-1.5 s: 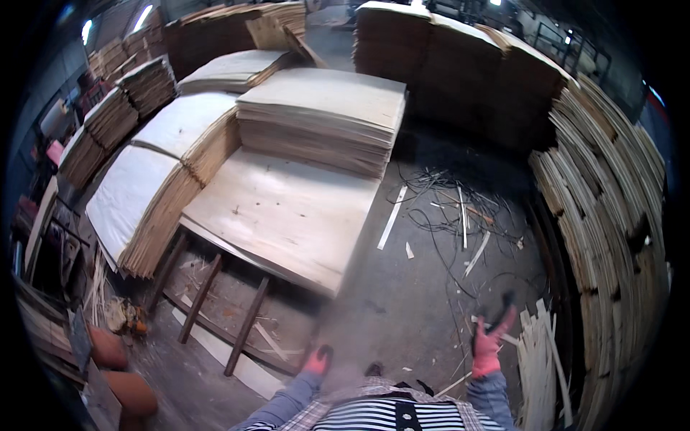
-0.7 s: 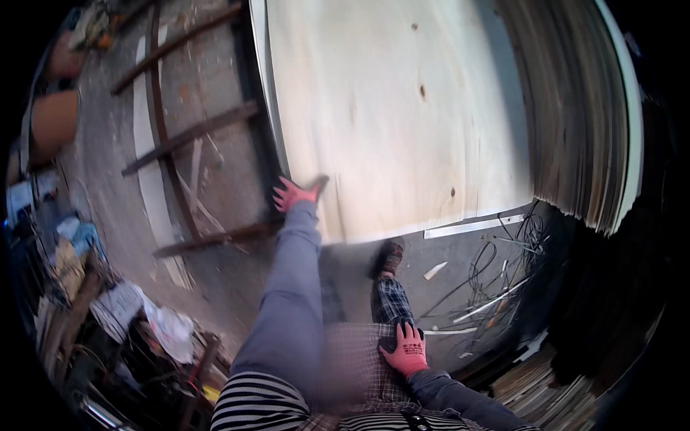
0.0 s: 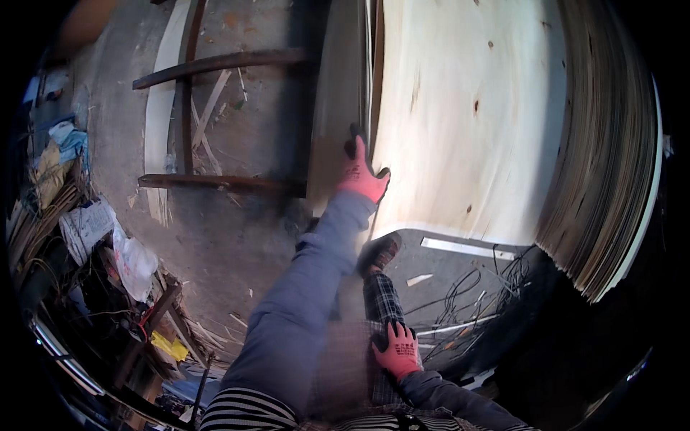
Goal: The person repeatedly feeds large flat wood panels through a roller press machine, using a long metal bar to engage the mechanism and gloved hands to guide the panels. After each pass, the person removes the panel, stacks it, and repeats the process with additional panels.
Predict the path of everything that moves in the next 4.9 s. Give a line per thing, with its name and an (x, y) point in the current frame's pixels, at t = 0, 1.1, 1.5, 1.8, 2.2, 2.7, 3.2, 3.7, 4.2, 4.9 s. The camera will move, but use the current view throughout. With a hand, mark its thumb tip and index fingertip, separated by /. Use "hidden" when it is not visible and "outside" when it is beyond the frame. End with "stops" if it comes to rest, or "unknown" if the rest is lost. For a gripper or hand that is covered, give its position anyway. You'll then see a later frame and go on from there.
wood veneer sheet: (464, 113) (424, 151) (335, 228) (337, 242) (357, 272) outside outside outside outside outside
left hand: (388, 171)/(353, 134) (347, 230)/(324, 212) (234, 262)/(226, 255) (228, 255)/(230, 250) (249, 272)/(230, 259) outside outside outside outside outside
right hand: (372, 345)/(390, 322) (452, 306)/(458, 297) (471, 266)/(481, 261) (476, 260)/(465, 257) (460, 297)/(465, 289) outside outside outside outside (133, 406)/(126, 400)

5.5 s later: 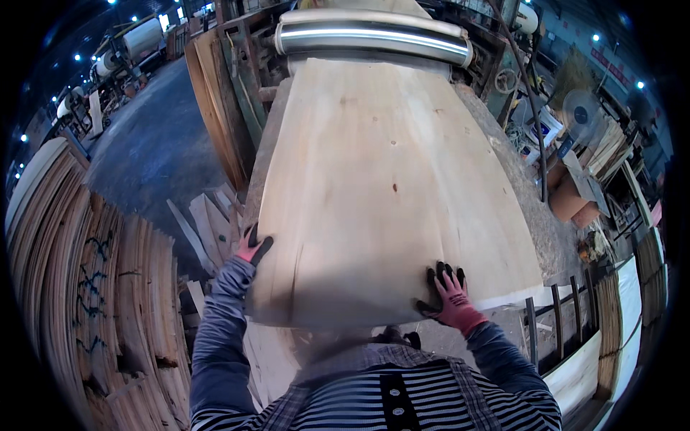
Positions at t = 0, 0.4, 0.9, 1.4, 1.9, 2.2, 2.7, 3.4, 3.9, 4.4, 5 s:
wood veneer sheet: (383, 162) (324, 190) (388, 106) (385, 76) (385, 76) hidden hidden hidden hidden hidden hidden
wood veneer sheet: hidden (358, 297) (388, 251) (393, 190) (366, 180) (305, 217) (377, 112) (374, 81) (374, 81) hidden hidden
wood veneer sheet: hidden hidden hidden hidden hidden hidden (379, 268) (378, 191) (356, 196) (353, 199) (386, 173)
left hand: (268, 244)/(264, 227) (235, 182)/(233, 160) (265, 275)/(255, 263) (262, 278)/(254, 268) (280, 236)/(286, 203) (236, 241)/(219, 218) (288, 297)/(251, 281) (255, 274)/(248, 259) (247, 259)/(253, 245) (253, 270)/(265, 259) (270, 248)/(271, 236)
right hand: (426, 310)/(440, 271) (483, 281)/(481, 252) (446, 196)/(439, 170) (396, 205)/(399, 177) (438, 313)/(442, 284) (511, 280)/(519, 251) (438, 195)/(438, 165) (396, 303)/(397, 272) (409, 324)/(414, 286) (426, 308)/(438, 272) (420, 307)/(427, 274)

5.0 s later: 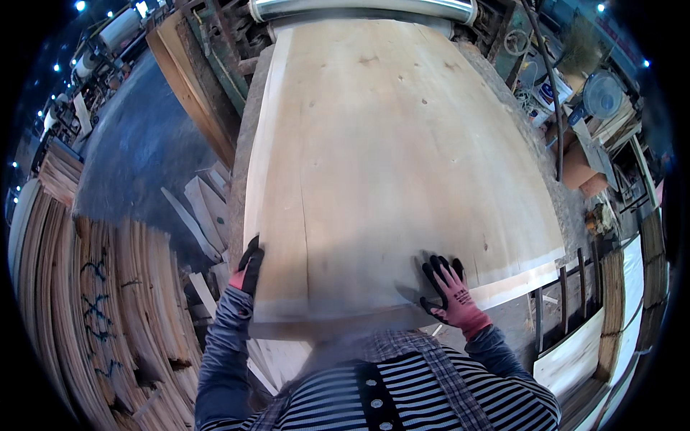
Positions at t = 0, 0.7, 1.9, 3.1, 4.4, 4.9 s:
wood veneer sheet: (388, 156) (395, 68) hidden hidden hidden hidden
pale wood veneer sheet: (507, 289) (401, 209) (374, 113) hidden hidden hidden
pale wood veneer sheet: hidden hidden (382, 264) (295, 186) (353, 42) hidden
pale wood veneer sheet: hidden hidden hidden (347, 319) (368, 189) (293, 228)
left hand: (260, 254)/(260, 238) (265, 264)/(262, 247) (253, 295)/(248, 285) (135, 262)/(115, 235) (271, 314)/(258, 276) (234, 265)/(218, 247)
right hand: (427, 309)/(436, 273) (385, 167)/(399, 141) (446, 218)/(449, 185) (517, 312)/(528, 280) (406, 328)/(410, 296) (465, 344)/(494, 294)

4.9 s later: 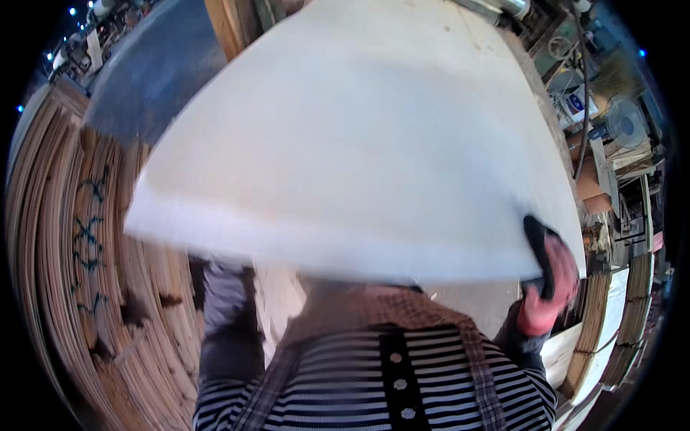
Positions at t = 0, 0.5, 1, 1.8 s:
pale wood veneer sheet: (372, 129) (436, 29) (426, 11) hidden
knotty wood veneer sheet: hidden (401, 197) (420, 131) (411, 116)
left hand: (259, 185)/(243, 165) (285, 210)/(263, 198) (292, 207)/(267, 193) (266, 211)/(254, 201)
right hand: (521, 276)/(544, 233) (469, 137)/(476, 106) (420, 233)/(425, 201) (521, 252)/(536, 209)

